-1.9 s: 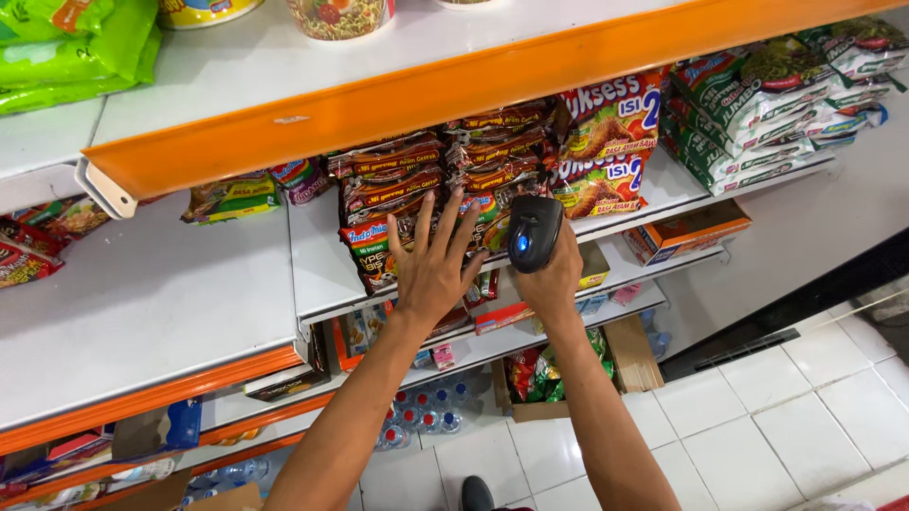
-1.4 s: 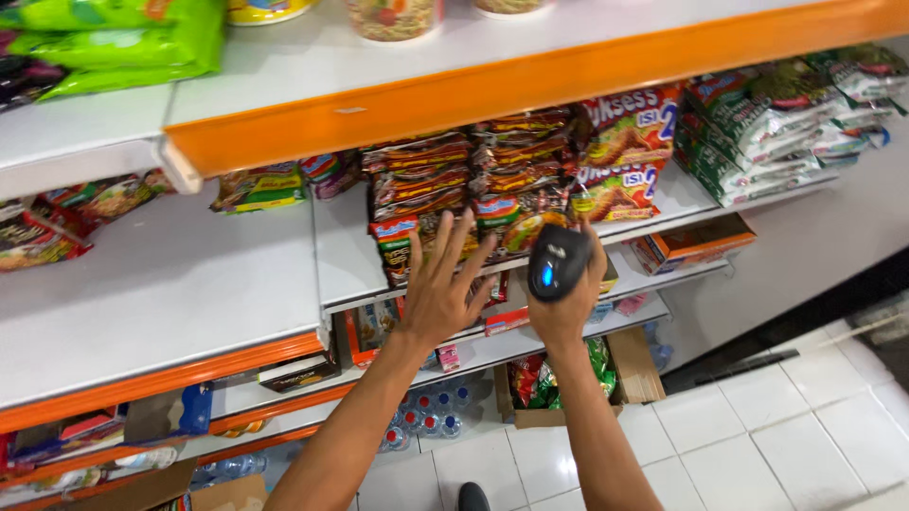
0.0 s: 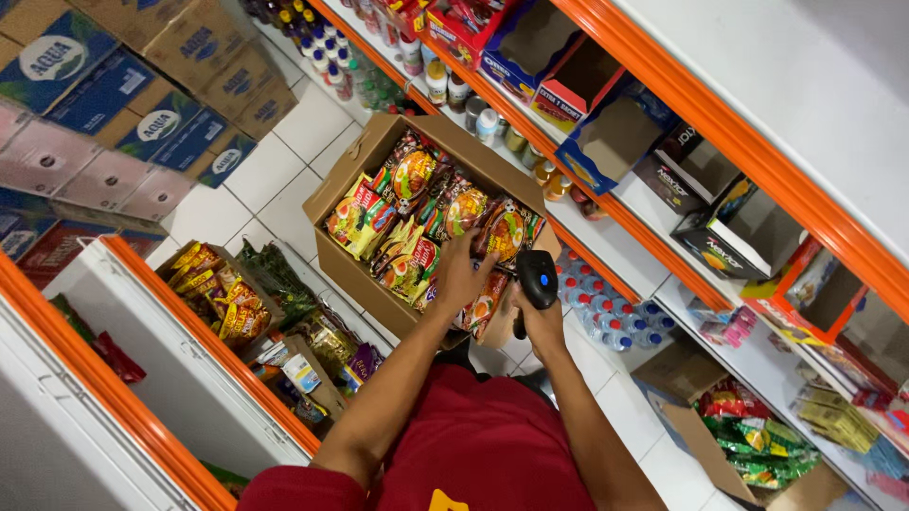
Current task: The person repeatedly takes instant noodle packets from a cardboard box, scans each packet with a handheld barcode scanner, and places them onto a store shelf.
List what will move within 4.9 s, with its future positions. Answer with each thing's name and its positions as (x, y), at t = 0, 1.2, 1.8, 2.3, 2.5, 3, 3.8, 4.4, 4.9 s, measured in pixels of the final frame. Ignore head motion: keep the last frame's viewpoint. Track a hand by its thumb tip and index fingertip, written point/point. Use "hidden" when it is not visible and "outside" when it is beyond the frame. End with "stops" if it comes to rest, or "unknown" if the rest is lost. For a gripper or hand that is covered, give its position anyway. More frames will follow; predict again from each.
black barcode scanner: (535, 280) (581, 301) (573, 290) (615, 281) (613, 286) (557, 307) (622, 313) outside outside
dark Indomie noodle packet: (503, 233) (521, 304) (506, 283) (519, 290) (508, 250) (525, 238) (549, 254) (825, 296) outside
left hand: (496, 256)/(480, 229) (505, 306)/(503, 291) (485, 287)/(513, 283) (498, 282)/(504, 273) (488, 256)/(494, 242) (504, 249)/(507, 231) (548, 284)/(546, 258) (850, 378)/outside outside
right hand: (515, 289)/(519, 286) (542, 309)/(557, 290) (540, 303)/(551, 291) (582, 291)/(583, 273) (585, 291)/(589, 296) (533, 321)/(541, 319) (588, 316)/(596, 304) (882, 399)/outside outside

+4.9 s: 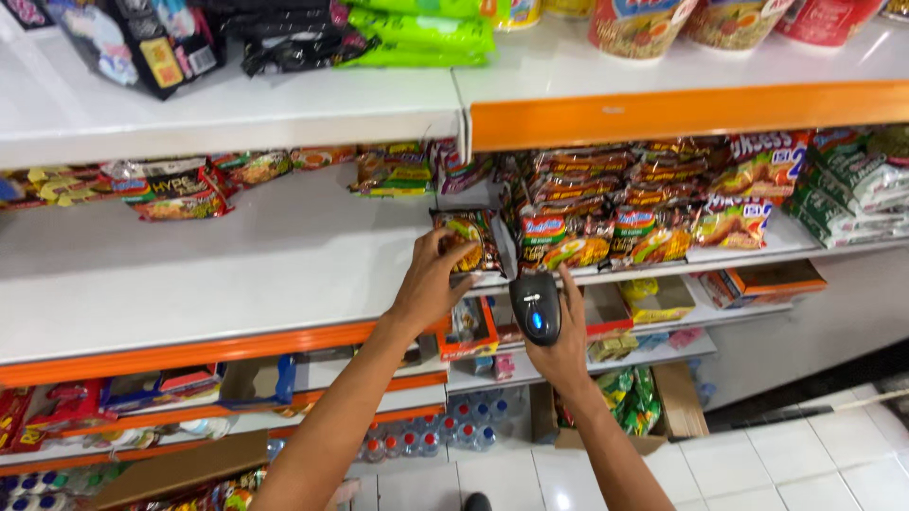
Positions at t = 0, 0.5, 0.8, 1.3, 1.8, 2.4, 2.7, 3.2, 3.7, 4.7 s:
black barcode scanner: (535, 307) (536, 319) (531, 313) (404, 459) outside outside (294, 487) (362, 434) (410, 414) (424, 447)
dark Indomie noodle packet: outside outside outside outside outside outside outside (288, 478) (329, 447) (357, 398)
left hand: (474, 278)/(473, 240) (471, 281)/(470, 254) (472, 291)/(467, 249) outside/(326, 502) outside outside outside (278, 501)/(298, 480) (315, 477)/(323, 454) (350, 432)/(345, 403)
right hand: (526, 319)/(539, 288) (514, 324)/(552, 275) (506, 323)/(544, 277) (385, 479)/(396, 457) outside outside (275, 509)/(278, 502) (328, 484)/(343, 450) (375, 462)/(389, 424) (407, 477)/(415, 475)

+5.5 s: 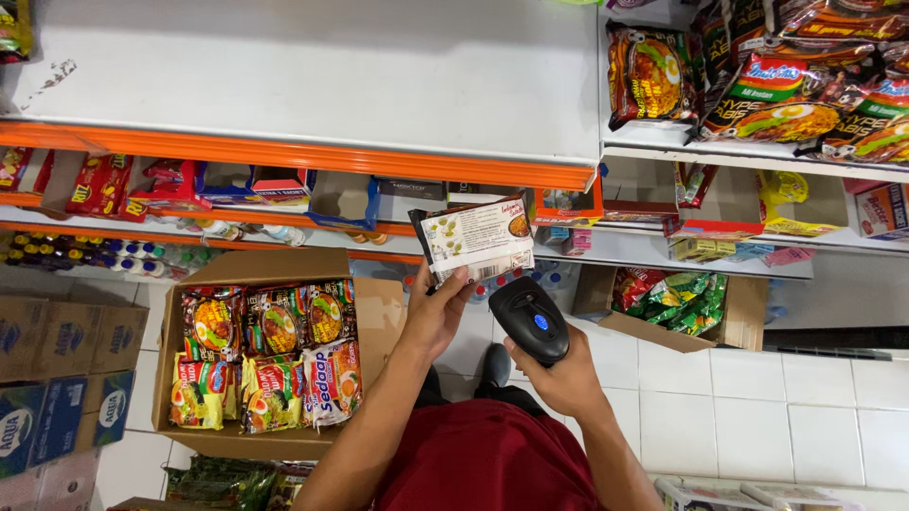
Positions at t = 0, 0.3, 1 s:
black barcode scanner: (528, 321) (545, 308) (693, 244)
dark Indomie noodle packet: (476, 240) (483, 238) (613, 221)
left hand: (461, 270)/(455, 246) (476, 271)/(459, 237) (608, 299)/(628, 241)
right hand: (509, 345)/(520, 343) (513, 334)/(521, 334) (635, 259)/(660, 229)

